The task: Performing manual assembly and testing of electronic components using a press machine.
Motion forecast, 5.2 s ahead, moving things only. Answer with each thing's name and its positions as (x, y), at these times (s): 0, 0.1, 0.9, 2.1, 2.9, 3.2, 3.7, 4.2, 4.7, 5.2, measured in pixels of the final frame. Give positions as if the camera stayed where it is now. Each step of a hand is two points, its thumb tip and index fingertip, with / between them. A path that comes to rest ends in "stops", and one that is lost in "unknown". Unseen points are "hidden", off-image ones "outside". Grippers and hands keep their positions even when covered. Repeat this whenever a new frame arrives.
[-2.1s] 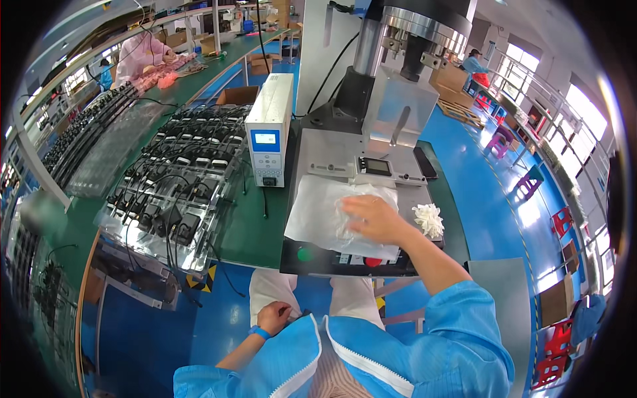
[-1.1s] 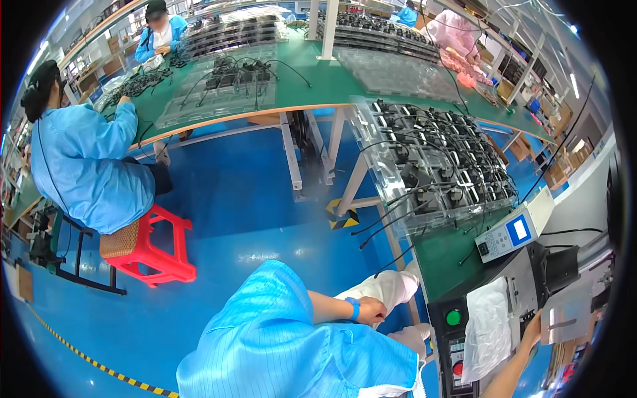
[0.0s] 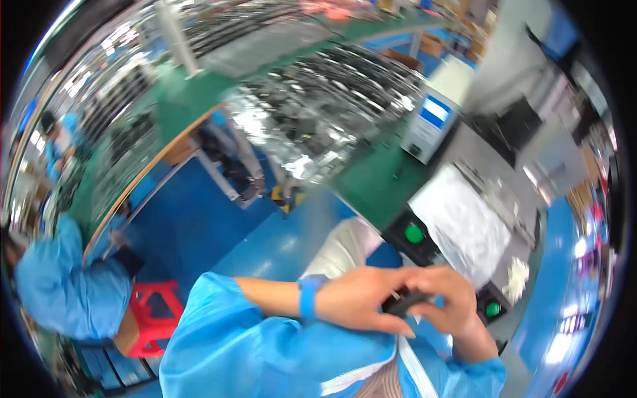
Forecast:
black display unit with cable: (406, 300) (410, 281) (407, 248) (402, 252) (377, 223) (384, 220) (353, 183) (302, 67) hidden hidden
thin white peel strip: hidden hidden hidden (397, 263) (492, 276) (516, 282) hidden hidden hidden hidden
left hand: (402, 329)/(420, 283) (402, 316)/(414, 280) (400, 291)/(402, 248) (393, 275)/(398, 252) (371, 219)/(379, 214) (372, 222)/(380, 211) (355, 209)/(355, 173) (302, 89)/(291, 68) (316, 102)/(304, 91) (255, 95)/(247, 96)
right hand: (407, 308)/(414, 284) (417, 280)/(423, 259) (405, 277)/(405, 272) (403, 269)/(403, 267) (487, 299)/(493, 289) (515, 295)/(515, 291) (519, 287)/(522, 278) (508, 270)/(507, 269) (507, 280)/(506, 280) (511, 284)/(514, 276)

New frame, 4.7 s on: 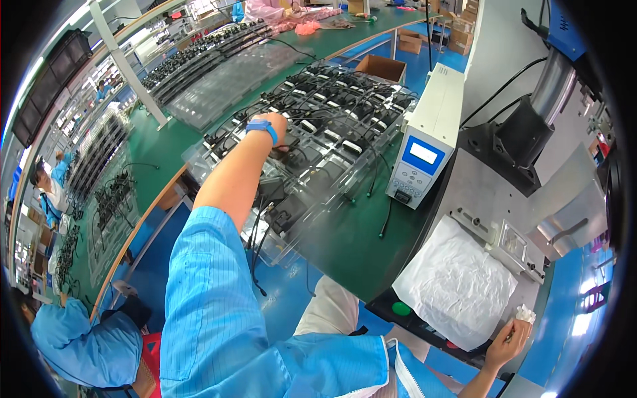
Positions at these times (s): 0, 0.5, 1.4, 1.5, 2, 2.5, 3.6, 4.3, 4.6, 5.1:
black display unit with cable: hidden (242, 159) (243, 159) (238, 146) (247, 141) (414, 360) outside (480, 276) (507, 234) (512, 241)
left hand: (286, 147)/(271, 136) (221, 148)/(214, 148) (243, 152)/(234, 157) (240, 146)/(231, 151) (231, 130)/(253, 131) (411, 344)/(415, 350) (396, 394)/outside (458, 289)/(493, 275) (486, 237)/(503, 215) (494, 237)/(505, 221)
right hand: (511, 324)/(511, 323) (516, 326)/(520, 318) (518, 326)/(521, 317) (516, 325)/(520, 316) (510, 322)/(515, 315) (416, 372)/(433, 356) (483, 375)/(491, 371) (500, 269)/(507, 259) (486, 308)/(494, 300) (485, 313)/(491, 306)

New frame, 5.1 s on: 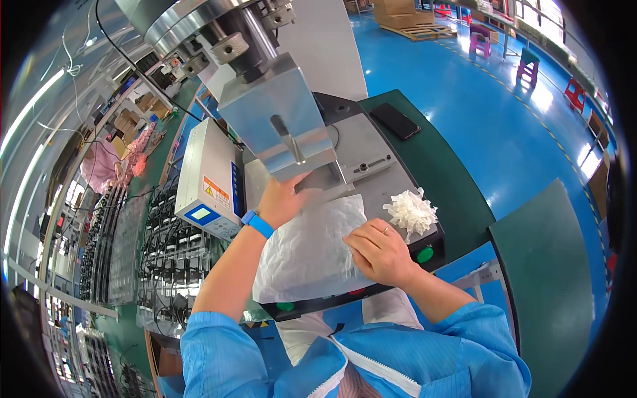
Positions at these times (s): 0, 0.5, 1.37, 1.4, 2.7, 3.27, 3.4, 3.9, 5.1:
black display unit with cable: (318, 179) (317, 177) hidden hidden hidden hidden hidden (313, 182) (324, 162)
white translucent plastic sheet: (312, 247) (312, 247) (320, 182) (323, 181) (322, 186) (322, 186) (323, 187) (301, 269) (301, 260)
left hand: (313, 189)/(312, 168) (313, 190)/(312, 172) (247, 263)/(243, 250) (249, 268)/(243, 254) (300, 246)/(284, 224) (308, 233)/(294, 217) (304, 230)/(290, 215) (281, 310)/(273, 300) (311, 316)/(300, 283)
right hand: (358, 243)/(349, 237) (356, 246)/(348, 238) (364, 158)/(356, 140) (370, 155)/(360, 137) (375, 257)/(370, 239) (353, 250)/(348, 226) (351, 248)/(346, 227) (354, 223)/(346, 207) (320, 166)/(324, 151)

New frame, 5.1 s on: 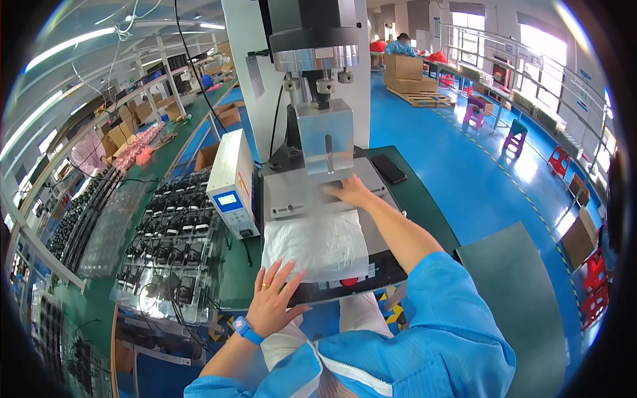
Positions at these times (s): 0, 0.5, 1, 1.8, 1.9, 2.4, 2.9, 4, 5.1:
black display unit with cable: (331, 188) (299, 334) (284, 307) (292, 310) (292, 310) (269, 301) (264, 298) (125, 268) hidden
thin white peel strip: hidden hidden hidden (314, 307) (314, 307) (302, 336) (397, 214) hidden hidden
left hand: (305, 309)/(304, 274) (330, 337)/(317, 299) (311, 329)/(297, 294) (320, 330)/(308, 302) (318, 327)/(307, 301) (258, 295)/(273, 287) (263, 303)/(262, 283) (131, 275)/(115, 263) (129, 266)/(120, 270)
right hand: (327, 191)/(332, 181) (314, 333)/(304, 331) (324, 302)/(320, 300) (324, 308)/(322, 309) (325, 308)/(323, 308) (323, 345)/(322, 344) (412, 229)/(407, 222) (395, 240)/(386, 231) (400, 243)/(391, 235)

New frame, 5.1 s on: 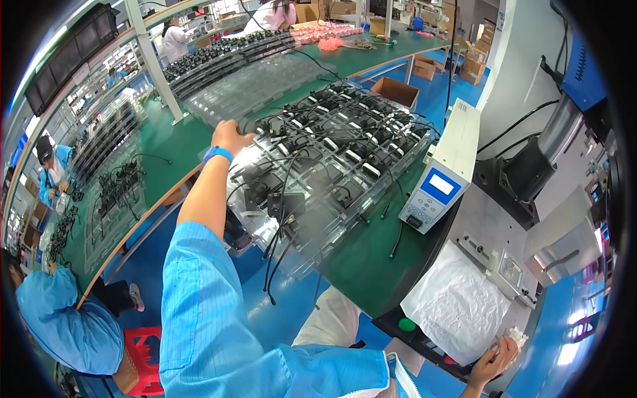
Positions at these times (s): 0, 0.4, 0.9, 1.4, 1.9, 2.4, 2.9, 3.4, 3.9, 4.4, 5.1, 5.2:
black display unit with cable: (245, 126) (332, 236) (401, 377) (414, 396) (427, 391) outside (467, 313) (501, 256) (496, 257) (496, 263) stops
left hand: (252, 136)/(237, 132) (348, 267)/(351, 256) outside/(406, 386) (395, 396)/(426, 387) (423, 394)/(440, 393) outside (458, 329)/(484, 315) (494, 261)/(500, 244) (489, 261)/(494, 247) (488, 264)/(496, 252) (492, 266)/(495, 251) (492, 268)/(496, 252)
right hand: (495, 350)/(500, 339) (489, 351)/(497, 339) (398, 393)/(408, 389) (426, 385)/(433, 377) (488, 345)/(498, 336) (489, 352)/(499, 347) (491, 301)/(497, 290) (488, 327)/(494, 320) (486, 329)/(491, 322) (486, 329)/(494, 321) (506, 289)/(513, 270) (506, 290)/(513, 271)

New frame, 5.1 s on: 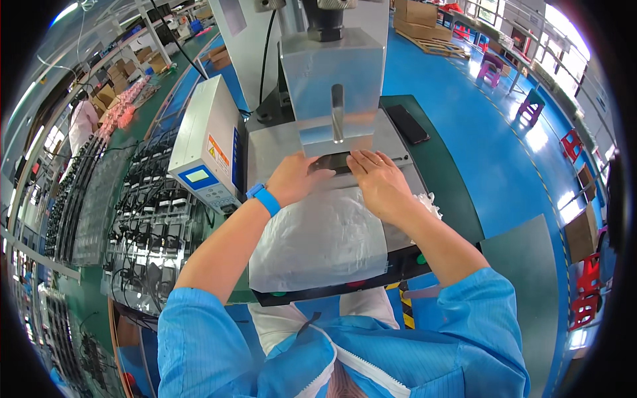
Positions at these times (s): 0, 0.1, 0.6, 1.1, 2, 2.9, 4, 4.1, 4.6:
white translucent plastic sheet: (318, 239) (318, 239) (318, 239) (322, 207) (347, 180) (347, 180) (344, 173) (346, 174) (326, 245)
left hand: (325, 174)/(321, 158) (327, 175)/(322, 158) (310, 177)/(302, 153) (275, 238)/(264, 208) (281, 281)/(257, 242) outside unknown
right hand: (362, 177)/(351, 156) (362, 178)/(351, 157) (371, 184)/(361, 166) (359, 156)/(359, 154) (430, 245)/(449, 199) (372, 279)/(363, 264) (331, 233)/(327, 210) (332, 232)/(328, 207) (304, 306)/(283, 287)

